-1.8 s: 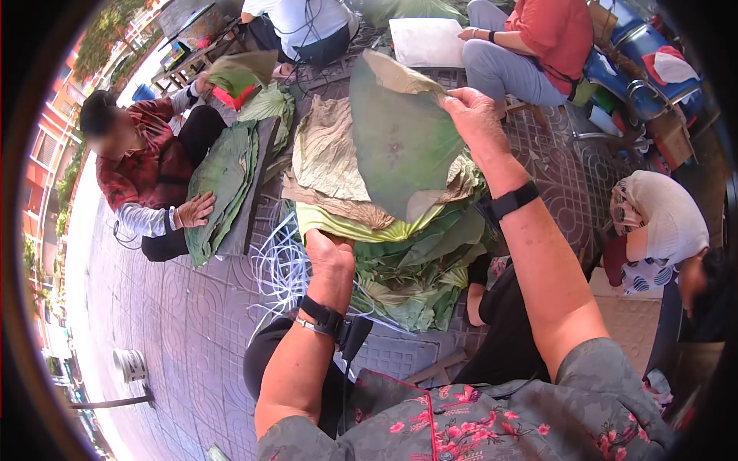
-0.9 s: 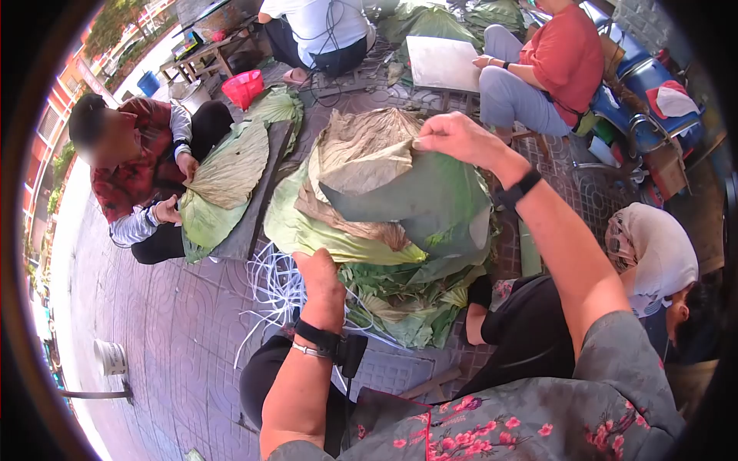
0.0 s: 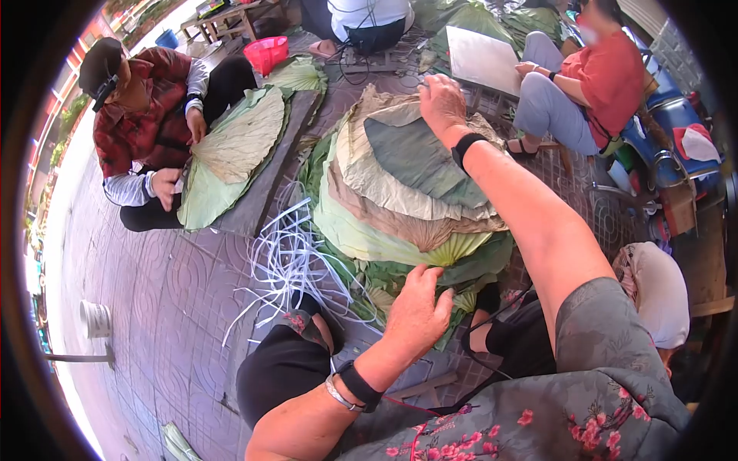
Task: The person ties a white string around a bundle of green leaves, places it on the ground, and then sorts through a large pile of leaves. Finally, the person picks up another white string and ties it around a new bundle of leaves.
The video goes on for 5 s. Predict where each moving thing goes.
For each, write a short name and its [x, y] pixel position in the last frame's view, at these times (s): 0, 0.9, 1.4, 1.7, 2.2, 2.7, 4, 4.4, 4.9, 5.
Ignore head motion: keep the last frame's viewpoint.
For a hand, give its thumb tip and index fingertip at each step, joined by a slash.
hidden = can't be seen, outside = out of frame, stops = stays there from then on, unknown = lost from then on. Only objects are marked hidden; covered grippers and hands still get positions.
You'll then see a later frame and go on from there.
dark green lotus leaf: [421, 159] [431, 154] [403, 164] [400, 164] [434, 168] stops
layered tan and pale green lotus leaves: [386, 202] [402, 208] [402, 208] [402, 208] [402, 208] [424, 212] [397, 228] [390, 223] [426, 234] [426, 234]
left hand: [448, 292]/[435, 268] [467, 330]/[461, 311] [466, 335]/[464, 318] [463, 336]/[463, 324] [459, 335]/[456, 322] [415, 242]/[419, 214] [341, 171]/[323, 170] [305, 168]/[307, 175] [405, 184]/[381, 155] [407, 183]/[384, 153]
right hand: [415, 92]/[421, 82] [374, 196]/[375, 186] [392, 168]/[387, 119] [371, 159]/[376, 108] [460, 180]/[474, 149] [480, 253]/[484, 232] [464, 250]/[462, 230] [465, 252]/[461, 227] [465, 256]/[463, 236] [465, 253]/[463, 236]

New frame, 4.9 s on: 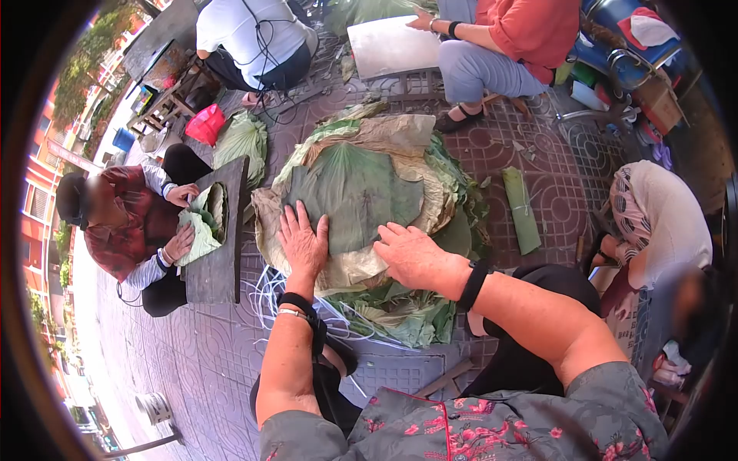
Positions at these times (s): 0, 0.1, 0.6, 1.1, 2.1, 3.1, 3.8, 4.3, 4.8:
layered tan and pale green lotus leaves: [346, 265] [346, 265] [321, 260] [323, 264] [319, 263] [356, 245] stops
left hand: [325, 220]/[298, 202] [324, 220]/[297, 201] [380, 269]/[367, 237] [382, 270]/[368, 236] [382, 268]/[369, 235] [404, 293]/[403, 268] [367, 334]/[359, 310] unknown
right hand: [394, 269]/[386, 250] [392, 267]/[386, 251] [431, 145]/[438, 150] [421, 121]/[427, 107] [369, 158]/[380, 137] [415, 236]/[419, 220] [555, 275]/[549, 275] unknown

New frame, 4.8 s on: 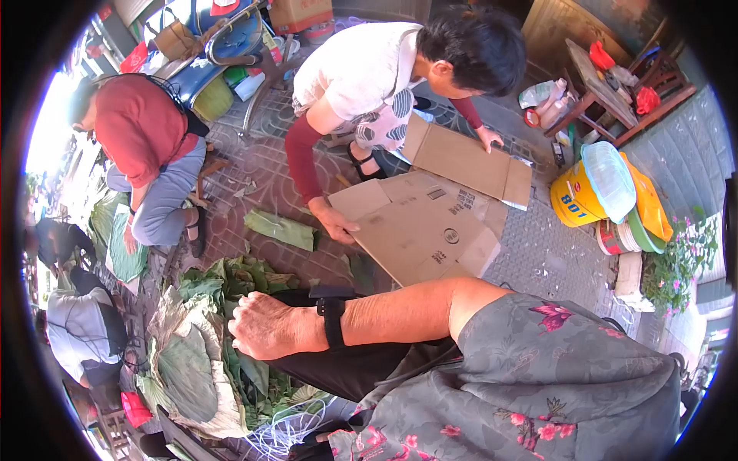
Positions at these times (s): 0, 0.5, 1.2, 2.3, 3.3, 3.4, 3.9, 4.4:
bundle of green lotus leaves: [280, 229] [280, 229] [280, 229] [279, 229] [214, 358] [225, 372] [218, 406] [203, 386]
white string: [278, 227] [278, 227] [278, 227] [278, 227] [194, 374] [197, 381] [209, 407] [207, 395]

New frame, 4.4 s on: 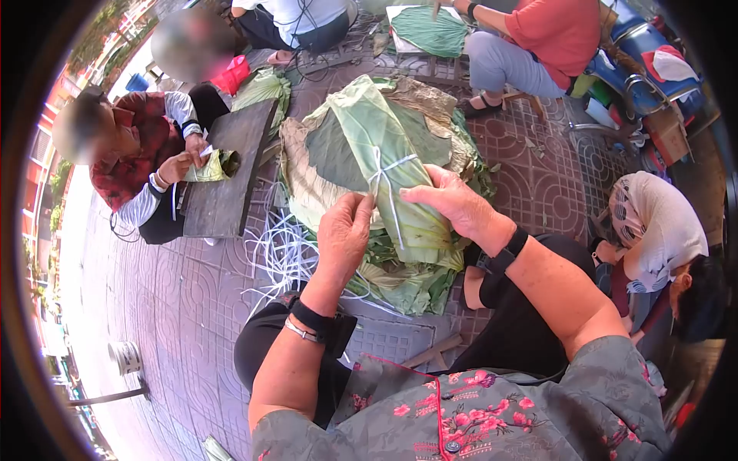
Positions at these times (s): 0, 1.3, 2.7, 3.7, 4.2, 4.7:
bundle of green lotus leaves: [390, 167] [378, 158] [377, 165] [392, 173] [366, 235] [391, 201]
white string: [385, 175] [387, 184] [386, 194] [373, 169] [381, 252] [287, 190]
left hand: [368, 199]/[368, 203] [391, 209]/[381, 225] [406, 229]/[403, 232] [343, 194]/[347, 195] [260, 195]/[269, 189] [187, 234]/[189, 234]
right hand: [406, 193]/[400, 180] [407, 189]/[400, 173] [404, 197]/[399, 179] [412, 181]/[400, 176] [414, 244]/[385, 228] [416, 214]/[406, 202]

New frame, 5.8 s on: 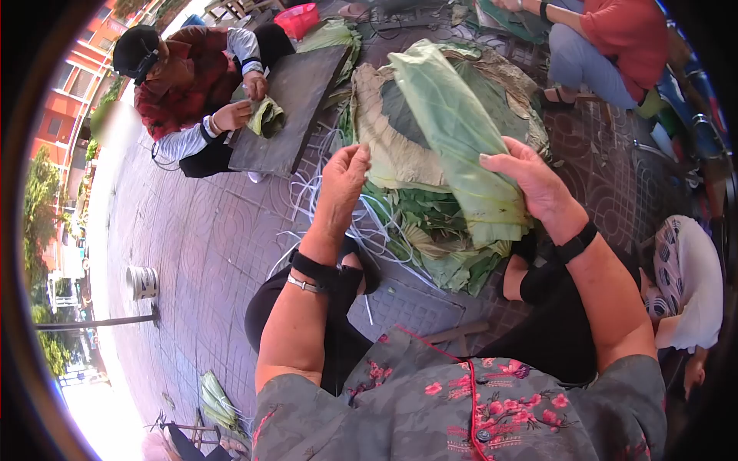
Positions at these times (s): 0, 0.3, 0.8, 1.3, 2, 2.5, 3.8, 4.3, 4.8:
bundle of green lotus leaves: [461, 141] [441, 157] [452, 148] [472, 160] [477, 145] [467, 164] [467, 112] [466, 116] [463, 117]
left hand: [364, 147]/[367, 149] [419, 144]/[435, 143] [403, 132]/[407, 124] [455, 150]/[454, 142] [403, 136]/[431, 138] [410, 137]/[449, 132] [366, 87]/[374, 89] [438, 134]/[418, 109] [440, 142]/[426, 115]
right hand: [486, 158]/[473, 147] [464, 165]/[448, 164] [494, 142]/[475, 133] [494, 152]/[475, 137] [525, 119]/[515, 107] [488, 148]/[511, 109] [551, 91]/[544, 87] [485, 102]/[484, 80] [459, 93]/[459, 62]

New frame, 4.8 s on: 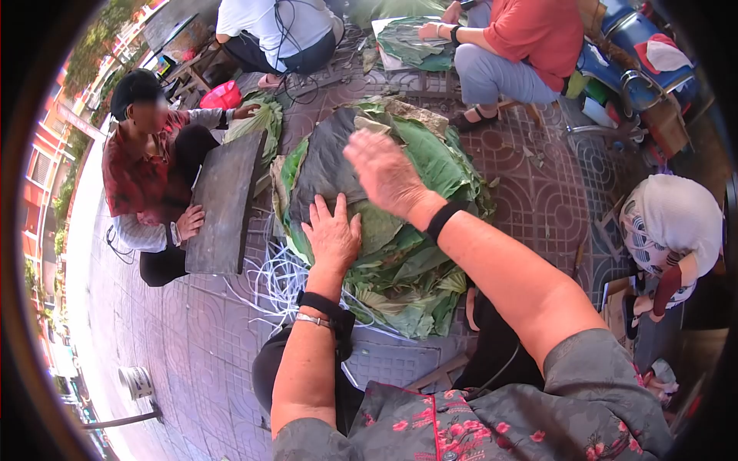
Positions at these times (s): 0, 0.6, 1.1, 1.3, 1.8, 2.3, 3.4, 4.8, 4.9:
left hand: [357, 219]/[339, 195] [357, 217]/[338, 196] [364, 224]/[343, 203] [368, 224]/[344, 204] [370, 226]/[345, 204] unknown
right hand: [361, 169]/[353, 138] [358, 176]/[356, 150] [361, 175]/[358, 152] [330, 171]/[323, 137] [344, 151]/[351, 116] [381, 142]/[392, 116] [372, 212]/[363, 178] [351, 242]/[335, 215] [348, 244]/[331, 220]

